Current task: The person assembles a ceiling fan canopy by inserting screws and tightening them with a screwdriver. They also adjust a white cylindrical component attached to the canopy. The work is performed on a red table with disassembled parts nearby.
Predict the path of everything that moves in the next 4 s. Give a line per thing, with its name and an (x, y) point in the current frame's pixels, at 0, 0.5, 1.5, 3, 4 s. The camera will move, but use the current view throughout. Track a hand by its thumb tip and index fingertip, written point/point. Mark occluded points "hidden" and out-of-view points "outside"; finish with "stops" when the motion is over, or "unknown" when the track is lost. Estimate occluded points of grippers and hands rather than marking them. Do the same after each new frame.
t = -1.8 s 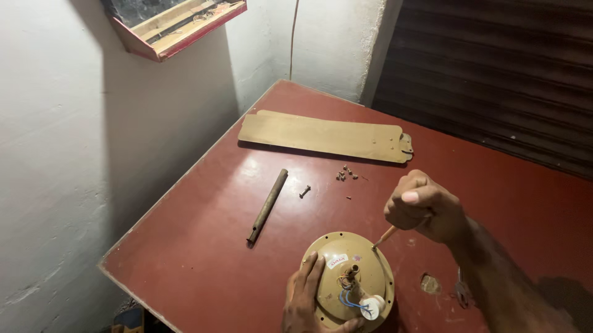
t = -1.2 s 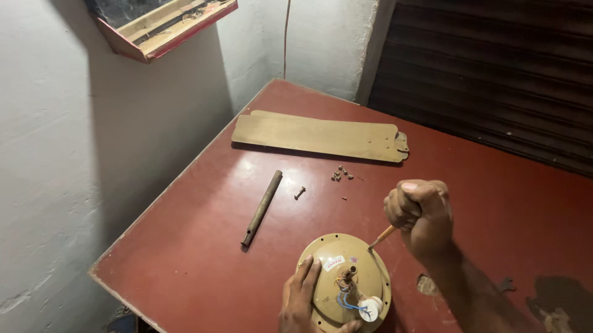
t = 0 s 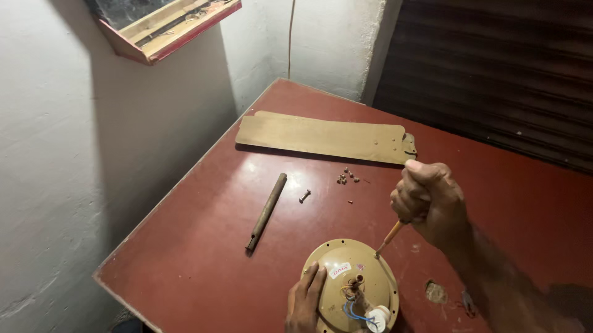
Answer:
screwdriver with purple handle and orange shaft: (399, 226) (391, 231) (394, 232) (390, 239) (399, 228)
left hand: (348, 307)/(320, 268) (335, 299)/(320, 268) (331, 296)/(320, 268) (331, 300)/(318, 273) (331, 294)/(321, 274)
right hand: (415, 163)/(432, 198) (413, 178)/(413, 208) (419, 181)/(432, 210) (416, 210)/(443, 220) (425, 179)/(440, 210)

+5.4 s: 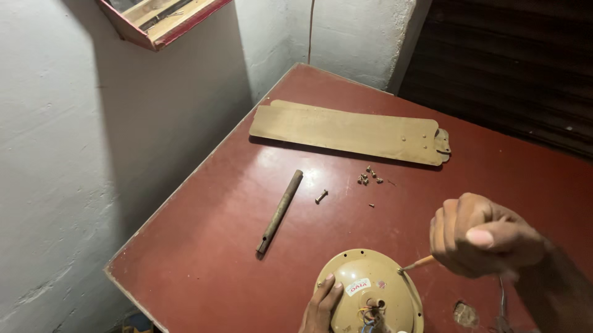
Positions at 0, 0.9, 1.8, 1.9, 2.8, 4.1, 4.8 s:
screwdriver with purple handle and orange shaft: (430, 259) (437, 253) (436, 253) (437, 252) (433, 255) (420, 255) (423, 249)
left hand: (347, 309)/(335, 285) (348, 306)/(337, 284) (342, 302)/(334, 281) (342, 302)/(334, 281) (338, 300)/(331, 281) (346, 314)/(335, 286) (341, 311)/(335, 286)
right hand: (480, 235)/(506, 261) (473, 192)/(496, 232) (483, 200)/(486, 245) (482, 199)/(486, 244) (481, 205)/(480, 247) (467, 238)/(459, 268) (477, 206)/(486, 230)

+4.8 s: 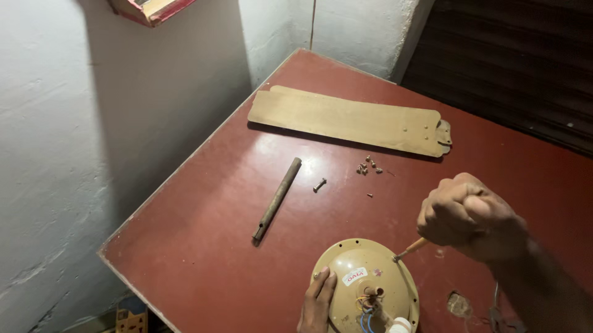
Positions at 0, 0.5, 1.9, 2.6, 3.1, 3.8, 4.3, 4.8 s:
screwdriver with purple handle and orange shaft: (421, 242) (425, 244) (436, 247) (436, 258) (506, 304) outside (437, 308) (426, 281)
left hand: (336, 302)/(330, 278) (339, 304)/(332, 278) (334, 307)/(327, 280) outside/(326, 274) outside/(325, 274) outside/(324, 294) outside/(328, 311) outside
right hand: (479, 198)/(486, 224) (461, 190)/(478, 230) (487, 192)/(487, 231) (475, 198)/(489, 242) (458, 270)/(461, 282) (407, 325)/outside (415, 295)/(413, 308) (404, 268)/(405, 284)

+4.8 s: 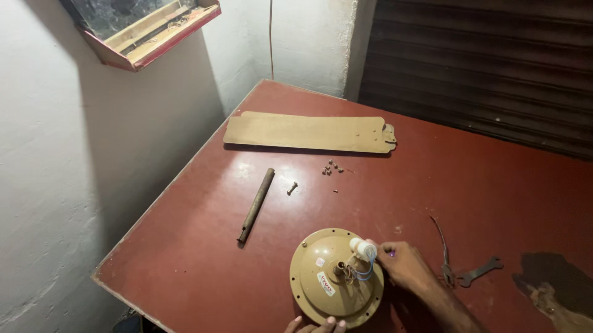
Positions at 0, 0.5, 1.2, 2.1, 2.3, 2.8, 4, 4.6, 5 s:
screwdriver with purple handle and orange shaft: (392, 254) (398, 252) (404, 277) (407, 281) (407, 282) (400, 282) (384, 269) (382, 264) (378, 263)
white cylindrical capacitor: (363, 249) (363, 249) (372, 254) (371, 274) (370, 274) (355, 271) (330, 263) (324, 260) (320, 263)
left hand: (334, 327)/(339, 319) (342, 295)/(323, 259) (350, 288)/(338, 259) (353, 288)/(337, 256) (351, 292)/(333, 255) (350, 290)/(335, 256) (340, 262)/(327, 244) (335, 256)/(326, 241) (330, 258)/(324, 244)
right hand: (372, 246)/(375, 261) (373, 238)/(372, 253) (375, 260)/(365, 253) (375, 282)/(372, 260) (376, 283)/(369, 266) (363, 283)/(359, 261) (351, 262)/(338, 255) (350, 260)/(341, 258) (347, 260)/(339, 254)

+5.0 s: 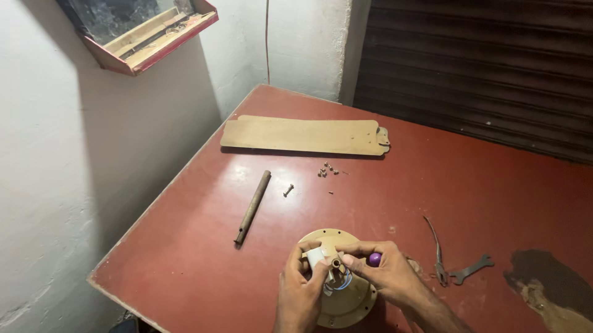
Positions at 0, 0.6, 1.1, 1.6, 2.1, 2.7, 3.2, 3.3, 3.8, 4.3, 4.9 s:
screwdriver with purple handle and orange shaft: (374, 260) (373, 261) (371, 259) (418, 277) (421, 243) (397, 236) (393, 230) (393, 230) (383, 234) (386, 237) (390, 229)
white cylindrical capacitor: (317, 259) (320, 271) (323, 278) stops
left hand: (327, 256)/(321, 243) (326, 268)/(319, 253) (326, 274)/(317, 259) (313, 270)/(301, 251) (332, 317)/(295, 255) (338, 319)/(295, 252) stops
right hand: (343, 258)/(336, 252) (344, 261)/(337, 255) (343, 260)/(342, 257) (384, 232)/(377, 251) (477, 192)/(476, 229) (426, 193)/(444, 223) (424, 192)/(445, 215) (421, 192)/(444, 215) (407, 204)/(428, 215) (414, 201)/(427, 228) (422, 188)/(425, 215)

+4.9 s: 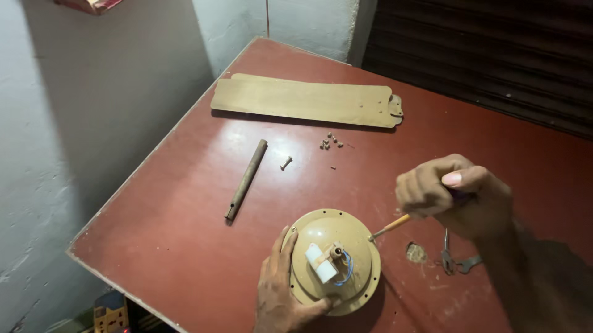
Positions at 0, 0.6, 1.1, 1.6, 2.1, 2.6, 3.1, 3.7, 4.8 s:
screwdriver with purple handle and orange shaft: (406, 218) (396, 212) (405, 208) (404, 210) (389, 212) (390, 212) (391, 216) (398, 209) (406, 213)
right hand: (453, 173)/(450, 205) (445, 166)/(455, 189) (444, 154)/(457, 189) (449, 157)/(442, 195) (434, 184)/(445, 215) (437, 193)/(431, 226) (439, 182)/(461, 198) (444, 154)/(453, 198) (448, 169)/(457, 206)

